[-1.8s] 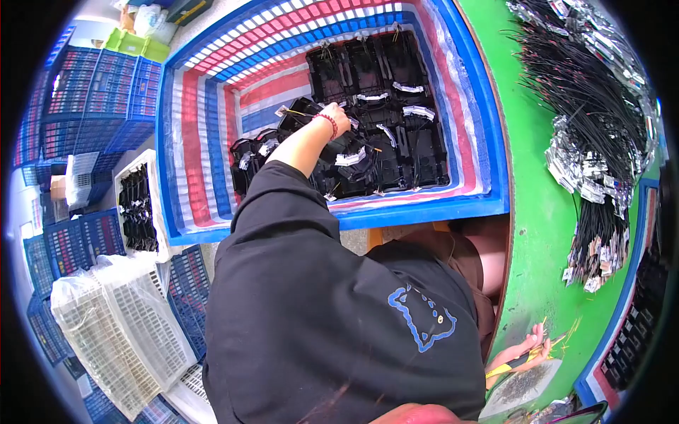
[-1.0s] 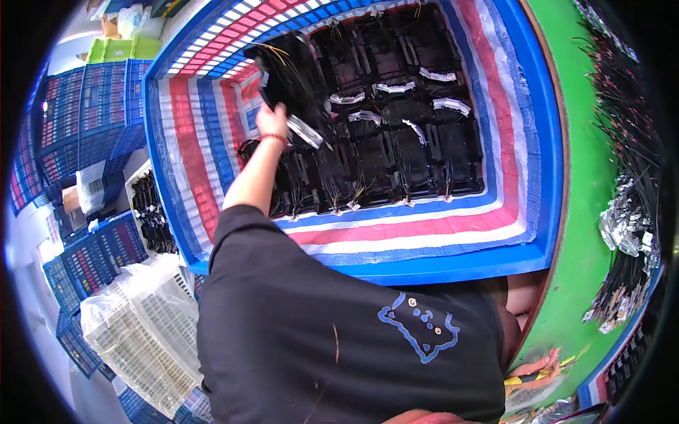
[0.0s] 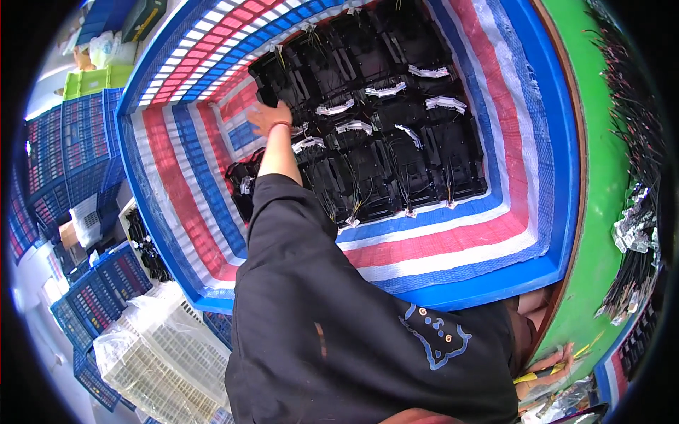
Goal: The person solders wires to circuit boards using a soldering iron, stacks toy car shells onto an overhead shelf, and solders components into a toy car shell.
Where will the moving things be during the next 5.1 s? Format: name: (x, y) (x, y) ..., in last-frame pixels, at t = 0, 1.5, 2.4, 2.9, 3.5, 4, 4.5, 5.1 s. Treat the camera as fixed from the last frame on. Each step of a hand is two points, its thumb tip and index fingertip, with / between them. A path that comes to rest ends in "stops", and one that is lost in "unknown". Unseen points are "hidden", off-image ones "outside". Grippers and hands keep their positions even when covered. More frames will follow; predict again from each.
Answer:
yellow and black soldering iron: (545, 371) (543, 383) (529, 392) (539, 402) (548, 390) (543, 384) (518, 408) (518, 409)
small square circuit board with black wire: hidden (578, 348) (554, 356) stops
pair of short yellow wires: hidden (574, 353) (572, 355) (576, 363) (563, 384) (561, 380) (562, 366) (562, 364)
left hand: (279, 103)/(254, 106) (582, 332)/(585, 338) (565, 339)/(570, 340) (573, 348)/(573, 346) (556, 370)/(559, 368) (554, 364)/(554, 363) (557, 350)/(558, 353) (558, 348)/(560, 351)
right hand: (561, 356)/(571, 354) (552, 369)/(558, 368) (540, 377)/(546, 376) (543, 400)/(554, 383) (557, 375)/(567, 376) (553, 370)/(563, 373) (531, 397)/(530, 399) (527, 397)/(529, 400)

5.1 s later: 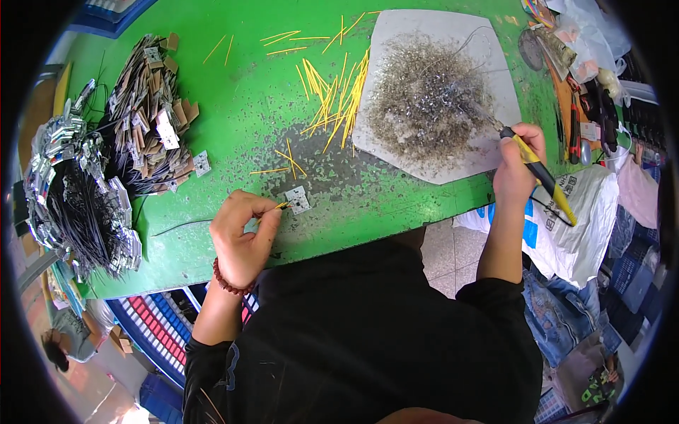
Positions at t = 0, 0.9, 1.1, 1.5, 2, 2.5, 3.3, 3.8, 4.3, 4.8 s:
yellow and black soldering iron: (527, 159) (537, 162) (475, 189) (401, 216) (390, 220) (378, 212) (345, 222) (398, 223) (393, 226) (358, 216)
pair of short yellow wires: (278, 207) (267, 219) (277, 221) (279, 221) (282, 217) (284, 215) (289, 227) hidden hidden hidden
left hand: (273, 210)/(270, 209) (271, 216)/(266, 216) (285, 214)/(280, 217) (287, 213)/(282, 220) (288, 209)/(282, 217) (289, 212)/(284, 217) (294, 218)/(290, 220) (293, 213)/(288, 219) stops
right hand: (503, 137)/(513, 129) (519, 138)/(522, 141) (446, 180)/(455, 174) (367, 215)/(380, 200) (355, 221)/(367, 204) (347, 215)/(360, 190) (315, 219)/(310, 191) (369, 219)/(378, 201) (359, 223)/(370, 209) (324, 204)/(317, 187)

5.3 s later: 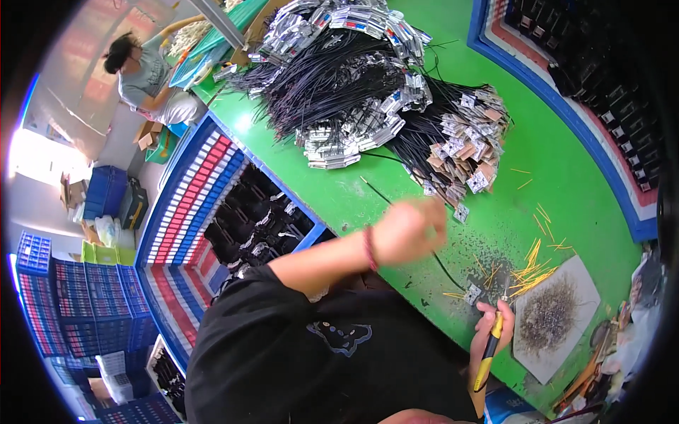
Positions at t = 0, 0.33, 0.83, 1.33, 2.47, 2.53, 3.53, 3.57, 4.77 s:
yellow and black soldering iron: (494, 332) (494, 331) (505, 336) (564, 346) (510, 291) (511, 298) (503, 324) (502, 325) (497, 327)
bunch of silver light strips with black wires: hidden (381, 115) (444, 220) (515, 289) (498, 227) (486, 215) (393, 185) stops
left hand: (436, 235)/(434, 232) (386, 147)/(383, 133) (417, 218)/(423, 215) (490, 299)/(508, 298) (501, 231)/(509, 231) (489, 214)/(497, 212) (480, 299)/(487, 297) (479, 298)/(486, 295) (468, 292)/(470, 288)
right hand: (488, 314)/(499, 301) (489, 310)/(498, 298) (502, 319)/(512, 306) (548, 313)/(574, 301) (504, 275)/(514, 263) (507, 279)/(510, 269) (491, 303)/(508, 296) (490, 303)/(507, 296) (480, 304)/(501, 299)

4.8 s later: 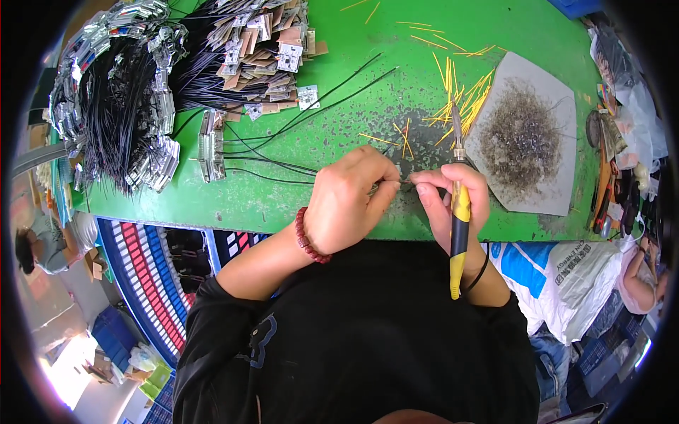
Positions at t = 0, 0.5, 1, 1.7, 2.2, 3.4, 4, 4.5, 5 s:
yellow and black soldering iron: (460, 204) (504, 220) (563, 247) (565, 245) (512, 231) (487, 225) (483, 222) (500, 206) (473, 170)
right hand: (419, 186)/(441, 167) (490, 205)/(481, 171) (560, 225)/(563, 220) (562, 222)/(563, 219) (497, 219)/(500, 209) (464, 212)/(472, 202) (459, 210)/(466, 199) (477, 176)/(483, 151) (437, 153)/(449, 128)

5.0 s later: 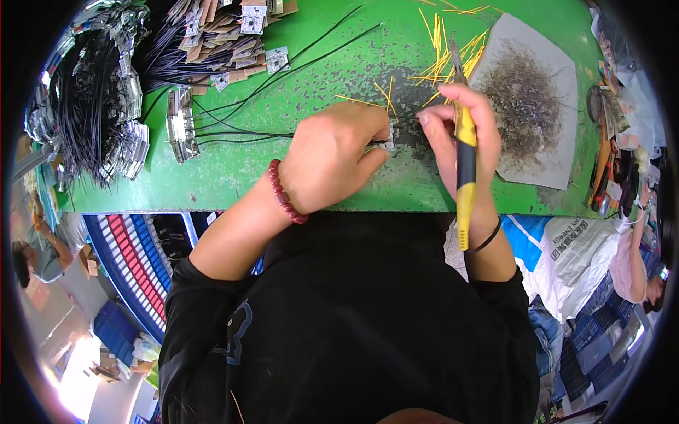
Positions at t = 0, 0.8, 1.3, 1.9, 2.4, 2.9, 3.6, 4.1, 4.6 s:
yellow and black soldering iron: (466, 136) (446, 157) (438, 151) (498, 189) (480, 190) (485, 190) (483, 190) (481, 190) (477, 190)
left hand: (381, 147)/(376, 137) (379, 138)/(373, 134) (380, 140)/(375, 137) (380, 133)/(374, 135) stops
right hand: (424, 117)/(437, 89) (405, 139)/(419, 113) (403, 136)/(412, 108) (491, 178)/(483, 148) (451, 178)/(465, 166) (455, 179)/(469, 166) (456, 178)/(467, 165) (452, 177)/(464, 164) (447, 178)/(460, 164)

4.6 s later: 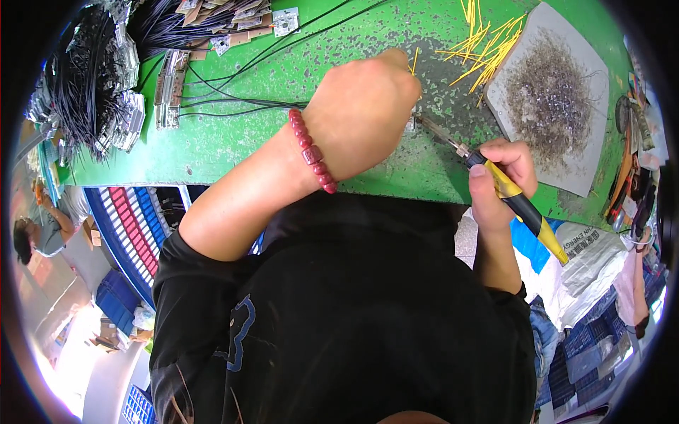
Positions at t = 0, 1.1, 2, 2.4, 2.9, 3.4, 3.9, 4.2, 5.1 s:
yellow and black soldering iron: (502, 184) (509, 177) (484, 106) (487, 133) (486, 148) (490, 142) (480, 140) (444, 153) (567, 212)
left hand: (397, 104)/(387, 103) (357, 4)/outside (395, 109)/(397, 100) (393, 107)/(396, 99) (400, 114)/(397, 112) (397, 122)/(398, 119) (401, 133)/(400, 126) (387, 131)/(382, 128) (403, 121)/(406, 118)
right hand: (471, 166)/(486, 152) (488, 160)/(505, 140) (430, 79)/(450, 42) (430, 107)/(454, 78) (434, 122)/(461, 96) (436, 124)/(463, 97) (423, 124)/(440, 90) (422, 137)/(405, 120) (578, 215)/(560, 157)

